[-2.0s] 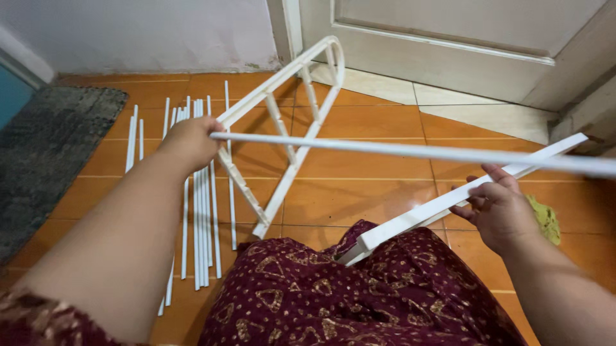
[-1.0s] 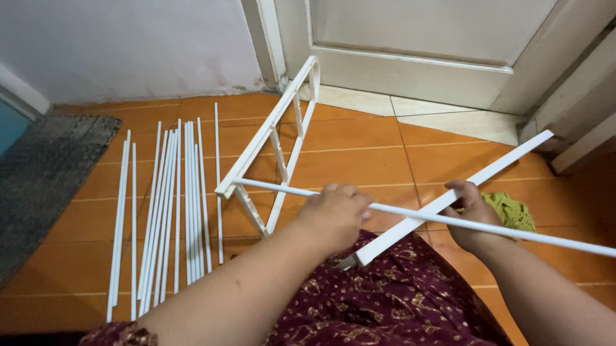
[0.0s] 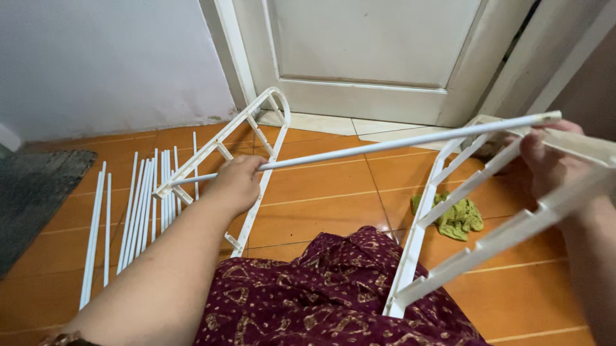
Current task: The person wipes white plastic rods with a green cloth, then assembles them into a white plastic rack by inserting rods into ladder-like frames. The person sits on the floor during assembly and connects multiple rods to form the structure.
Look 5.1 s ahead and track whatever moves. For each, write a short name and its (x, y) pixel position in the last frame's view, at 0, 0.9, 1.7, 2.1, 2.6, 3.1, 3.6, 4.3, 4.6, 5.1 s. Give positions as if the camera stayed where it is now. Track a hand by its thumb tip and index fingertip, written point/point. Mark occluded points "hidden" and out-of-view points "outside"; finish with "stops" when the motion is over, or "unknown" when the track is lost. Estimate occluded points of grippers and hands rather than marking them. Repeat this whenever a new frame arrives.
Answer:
white ladder-like rack frame: (227, 156) (231, 158) (237, 163) (250, 168) (252, 171) (248, 171) (250, 173) (241, 170) (241, 170) (240, 175)
white ladder-like rack frame: (472, 202) (465, 197) (493, 212) (496, 221) (501, 224) (519, 219) (533, 235) (511, 231) (510, 231) (490, 149)
white plastic rod: (366, 149) (344, 133) (363, 162) (375, 162) (375, 164) (368, 168) (358, 179) (343, 187) (343, 194) (337, 185)
left hand: (257, 170)/(266, 161) (393, 120)/(395, 117) (465, 150)/(455, 147) (476, 147)/(458, 150) (470, 147)/(452, 152) (462, 158)/(449, 161) (468, 171)/(453, 182) (485, 189)/(460, 192) (498, 202)/(464, 205) (504, 175)/(463, 195)
right hand: (528, 134)/(529, 134) (513, 122)/(506, 96) outside/(555, 110) outside/(555, 119) outside/(558, 117) outside/(563, 134) outside/(556, 153) (594, 161)/(537, 169) (571, 184)/(521, 165) (572, 167)/(527, 113)

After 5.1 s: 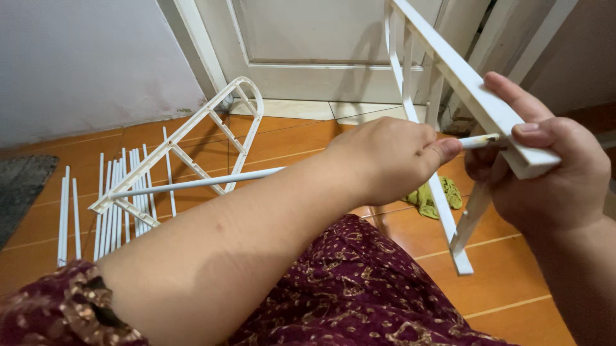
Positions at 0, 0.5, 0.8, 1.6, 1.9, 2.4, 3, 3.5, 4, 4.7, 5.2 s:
white ladder-like rack frame: (193, 165) (186, 161) (183, 163) (175, 162) (191, 158) (180, 160) (182, 158) (181, 160) (185, 183) (162, 199) (103, 141)
white ladder-like rack frame: (448, 120) (442, 93) (438, 111) (413, 117) (414, 80) (437, 89) (453, 116) (438, 117) (435, 128) (437, 112) (443, 102)
white plastic rod: (298, 168) (298, 160) (290, 150) (289, 157) (293, 156) (289, 161) (286, 157) (284, 170) (319, 206) (315, 240) (292, 226)
left hand: (459, 145)/(425, 168) (442, 138)/(419, 151) (427, 125)/(409, 123) (429, 129)/(403, 150) (434, 132)/(408, 160) (431, 134)/(413, 160) (407, 150)/(382, 141) (410, 159)/(372, 178) (180, 148)/(148, 148) (98, 244)/(91, 248) (116, 234)/(102, 237)
right hand: (523, 133)/(482, 81) (512, 120)/(476, 59) (502, 83)/(448, 72) (462, 90)/(438, 106) (469, 81)/(435, 71) (465, 90)/(445, 96) (460, 70)/(444, 93) (438, 111)/(437, 123) (454, 162)/(452, 155) (489, 177)/(480, 150) (472, 136)/(469, 129)

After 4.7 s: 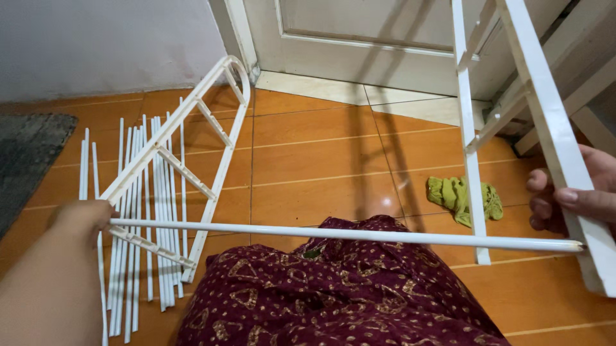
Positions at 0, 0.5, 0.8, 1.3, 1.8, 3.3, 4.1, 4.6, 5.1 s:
white ladder-like rack frame: (183, 168) (126, 101) (146, 138) (174, 131) (174, 137) (128, 96) (159, 155) stops
white ladder-like rack frame: (505, 111) (501, 98) (485, 106) (462, 124) (462, 130) (482, 107) (451, 115) (269, 158) (269, 158)
white plastic rod: (342, 234) (318, 215) (333, 230) (329, 227) (321, 227) (327, 226) (319, 221) stops
left hand: (118, 209)/(110, 212) (137, 201)/(122, 202) (170, 229)/(156, 227) (212, 222)/(179, 220) (185, 205)/(150, 196) (149, 167)/(137, 164) (187, 237)/(155, 227) (169, 317)/(158, 311) (144, 316)/(124, 308)
right hand: (557, 195)/(548, 161) (534, 141)/(530, 132) (523, 140)/(525, 137) (496, 175)/(502, 170) (500, 177)/(509, 177) (536, 116)/(533, 120) (443, 176)/(464, 173) (344, 221)/(350, 214) (328, 243)/(334, 236)

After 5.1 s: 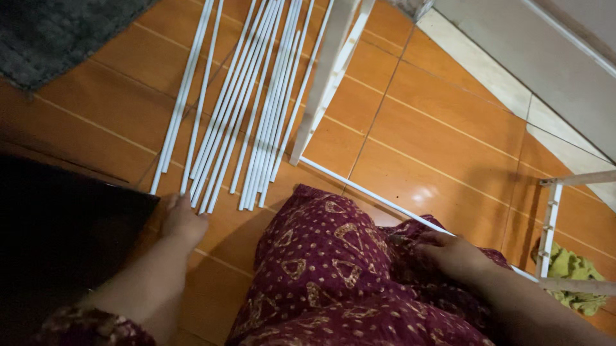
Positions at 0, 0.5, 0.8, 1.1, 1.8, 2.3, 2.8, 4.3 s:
pile of white plastic rods: (241, 101) (241, 101) (241, 101) (248, 105) (241, 110) (240, 114) (230, 96) (207, 68)
left hand: (204, 214)/(185, 194) (214, 206)/(207, 182) (200, 178)/(183, 156) (233, 165)/(218, 141) (227, 168)/(227, 159) (214, 173)/(212, 168) (241, 190)/(260, 164) (214, 193)/(214, 186)
right hand: (424, 250)/(425, 241) (393, 242)/(387, 238) (384, 208)/(386, 203) (322, 149)/(325, 125) (280, 148)/(291, 123) (286, 156)/(293, 136) (285, 160)/(294, 148) (310, 158)/(315, 148)

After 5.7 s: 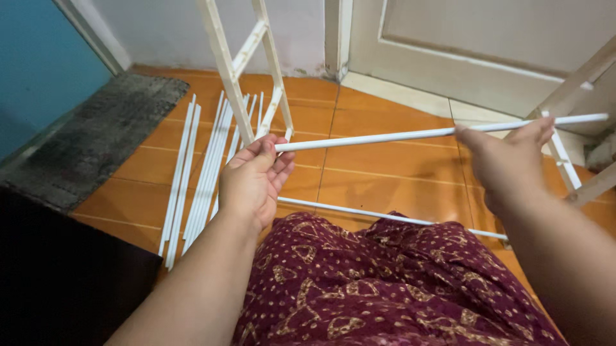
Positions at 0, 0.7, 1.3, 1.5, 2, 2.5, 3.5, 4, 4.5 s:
white ladder-like rack frame: (248, 53) (248, 53) (249, 156) (248, 159) (237, 140) (198, 91) (198, 105) (203, 111) (217, 81)
white ladder-like rack frame: (573, 149) (573, 149) (573, 149) (573, 149) (573, 149) (573, 149) (531, 184) (554, 195) (567, 212)
white plastic rod: (385, 215) (385, 215) (385, 215) (385, 215) (347, 210) (369, 182) (420, 242) (428, 263) (418, 254)
white plastic rod: (438, 133) (402, 173) (388, 186) (390, 186) (393, 169) (424, 135) (565, 152) (604, 127) hidden
left hand: (269, 142)/(275, 138) (293, 152)/(299, 154) (278, 186)/(265, 175) (274, 185)/(268, 175) (268, 165)/(264, 158) (254, 116)/(250, 114) (264, 137)/(259, 134) (272, 147)/(268, 136) (272, 136)/(267, 128)
right hand: (462, 116)/(555, 103) (374, 179)/(362, 167) (357, 182)/(346, 176) (352, 182)/(347, 178) (352, 163)/(348, 160) (378, 128)/(373, 122) (557, 148)/(558, 153) (581, 205)/(580, 212) (588, 209)/(587, 217)

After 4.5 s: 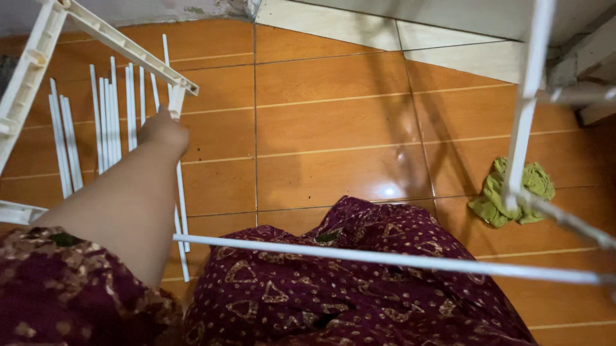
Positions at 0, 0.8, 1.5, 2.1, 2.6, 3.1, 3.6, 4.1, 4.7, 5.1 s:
white ladder-like rack frame: (29, 77) (78, 117) (99, 132) (140, 116) (126, 68) (147, 145) (150, 162) (124, 178) (107, 181) (99, 181)
white ladder-like rack frame: (553, 144) (548, 122) (553, 126) (572, 104) (589, 119) (589, 119) hidden hidden hidden hidden
white plastic rod: (385, 259) (355, 231) (362, 219) (360, 217) (284, 256) stops
white plastic rod: hidden hidden hidden hidden (573, 196) (376, 141) (352, 157) (343, 140) (334, 124) (336, 125)
left hand: (174, 125)/(165, 112) (186, 147)/(167, 116) (208, 158)/(192, 142) (149, 186)/(129, 175) (171, 150)/(160, 147) (215, 169)/(209, 170) (215, 142)/(201, 135) (218, 124)/(213, 118) (219, 120)/(217, 119) (215, 119)/(218, 123)
right hand: (580, 137)/(575, 144) (581, 134)/(577, 144) (584, 134)/(577, 147) (596, 156)/(582, 172) (538, 221)/(575, 211) (347, 141)/(348, 123) (304, 153)/(295, 144) (290, 130)/(278, 122) (281, 124)/(268, 122) (295, 127)/(275, 121)

